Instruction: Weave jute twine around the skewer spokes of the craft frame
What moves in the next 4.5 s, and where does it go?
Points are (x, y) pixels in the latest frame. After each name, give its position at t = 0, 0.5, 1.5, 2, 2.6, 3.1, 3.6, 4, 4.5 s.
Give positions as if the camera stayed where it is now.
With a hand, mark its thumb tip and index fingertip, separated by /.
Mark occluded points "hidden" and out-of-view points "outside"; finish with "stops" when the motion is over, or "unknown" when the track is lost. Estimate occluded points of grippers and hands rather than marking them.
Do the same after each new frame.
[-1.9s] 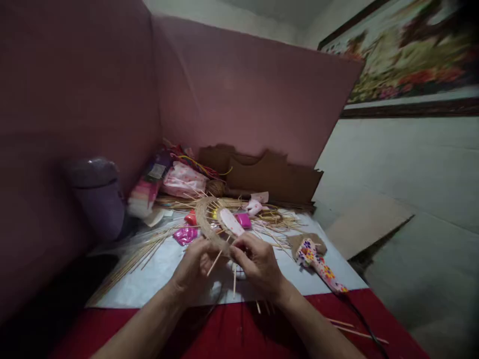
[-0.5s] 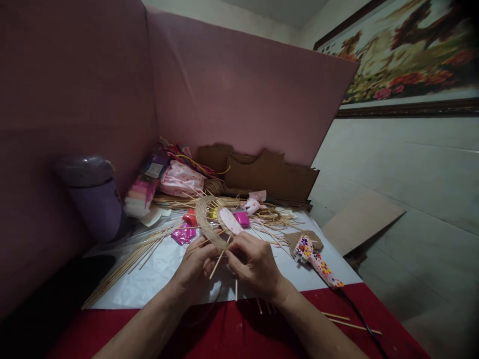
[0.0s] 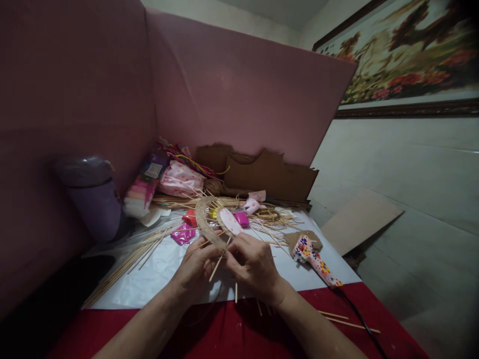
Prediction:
semicircular jute and skewer craft frame: (221, 235) (221, 236) (224, 237) (230, 236) (230, 237) stops
floral hot glue gun: (311, 258) (311, 258) (311, 258) (311, 258) (312, 253) (317, 245) (314, 246) (330, 240) (280, 259)
right hand: (230, 253)/(232, 258) (230, 253)/(232, 259) (245, 243)/(249, 252) (328, 253)/(327, 261) (312, 258)/(313, 252) (320, 254)/(317, 251) (316, 258)/(314, 252) (323, 247)/(321, 245) (282, 272)/(281, 292)

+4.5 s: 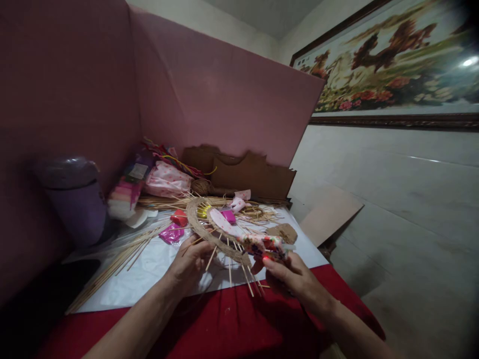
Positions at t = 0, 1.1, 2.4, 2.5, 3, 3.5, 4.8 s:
floral hot glue gun: (262, 247) (243, 244) (244, 240) (243, 240) (245, 241) stops
right hand: (264, 258)/(264, 275) (238, 250)/(247, 270) (239, 248)/(250, 266) stops

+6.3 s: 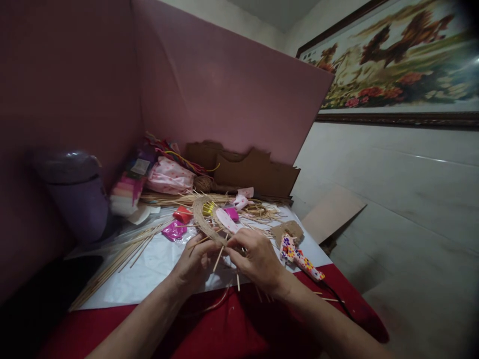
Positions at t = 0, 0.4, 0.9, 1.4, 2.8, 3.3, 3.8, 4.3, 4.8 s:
semicircular jute and skewer craft frame: (219, 230) (219, 230) (219, 231) (217, 230) (217, 231) (217, 231) (219, 231) (225, 230) (232, 229)
left hand: (222, 246)/(224, 230) (222, 248)/(222, 225) (222, 247)/(220, 223) (221, 237)/(222, 230) (221, 244)/(220, 225) (221, 244)/(218, 223) (222, 246)/(219, 224) (220, 238)/(218, 219) (223, 248)/(227, 222)
right hand: (228, 249)/(229, 252) (227, 247)/(230, 251) (228, 248)/(229, 251) (226, 254)/(224, 253) (232, 257)/(223, 257) (231, 252)/(223, 253) (232, 254)/(223, 251) (258, 223)/(256, 230) (250, 223)/(239, 222)

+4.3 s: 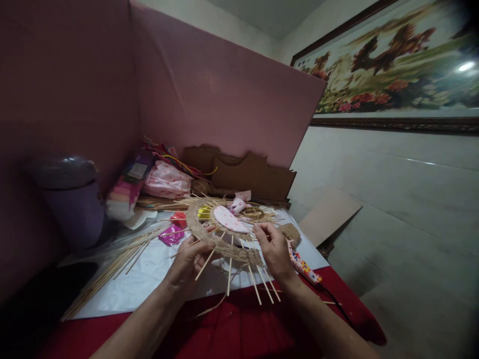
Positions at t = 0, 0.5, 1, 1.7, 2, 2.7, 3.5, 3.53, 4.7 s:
semicircular jute and skewer craft frame: (222, 233) (230, 233) (238, 223) (237, 227) (238, 229) (233, 234) (233, 234) (233, 234) (238, 229)
jute twine strand: (217, 305) hidden hidden hidden (212, 316) hidden hidden hidden hidden
left hand: (218, 242)/(215, 222) (220, 253)/(225, 226) (219, 242)/(224, 234) (215, 237)/(215, 240) (197, 228)/(205, 222) (208, 235)/(209, 230) (209, 236)/(207, 234) (209, 236)/(207, 234) (207, 235)/(213, 235)
right hand: (256, 226)/(253, 233) (247, 226)/(237, 226) (248, 225)/(244, 221) (250, 227)/(247, 222) (251, 227)/(248, 225) (247, 233)/(243, 228) (247, 233)/(240, 225) (247, 233)/(241, 225) (252, 226)/(249, 222)

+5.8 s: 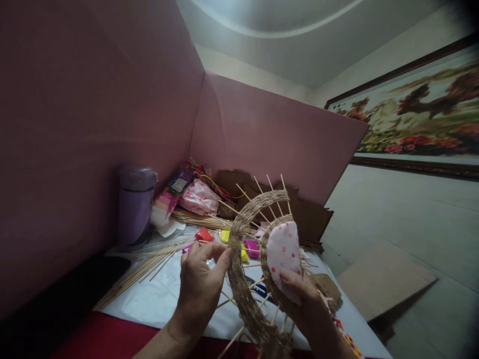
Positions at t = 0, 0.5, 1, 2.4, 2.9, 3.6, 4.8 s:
left hand: (231, 251)/(233, 253) (227, 253)/(228, 258) (225, 252)/(226, 259) (247, 261)/(243, 268) (249, 261)/(237, 281) (236, 272)/(238, 270) (236, 263)/(239, 274)
right hand: (282, 272)/(272, 264) (280, 271)/(271, 266) (277, 270)/(269, 262) (278, 265)/(273, 266) (276, 266)/(270, 267) (285, 270)/(280, 274) (282, 276)/(272, 267)

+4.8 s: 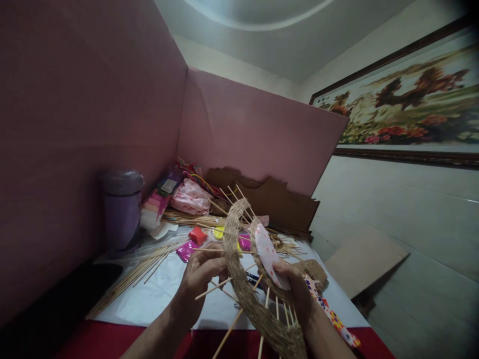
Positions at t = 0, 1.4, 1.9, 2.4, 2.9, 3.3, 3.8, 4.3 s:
semicircular jute and skewer craft frame: (253, 266) (256, 274) (255, 271) (254, 268) (247, 277) (256, 276) (260, 277) (262, 283)
left hand: (228, 259)/(231, 269) (221, 252)/(217, 253) (229, 266)/(235, 244) (232, 258)/(233, 253) (239, 246)/(235, 247) (246, 257)/(248, 249) (252, 252)/(251, 256) (253, 276)/(253, 274)

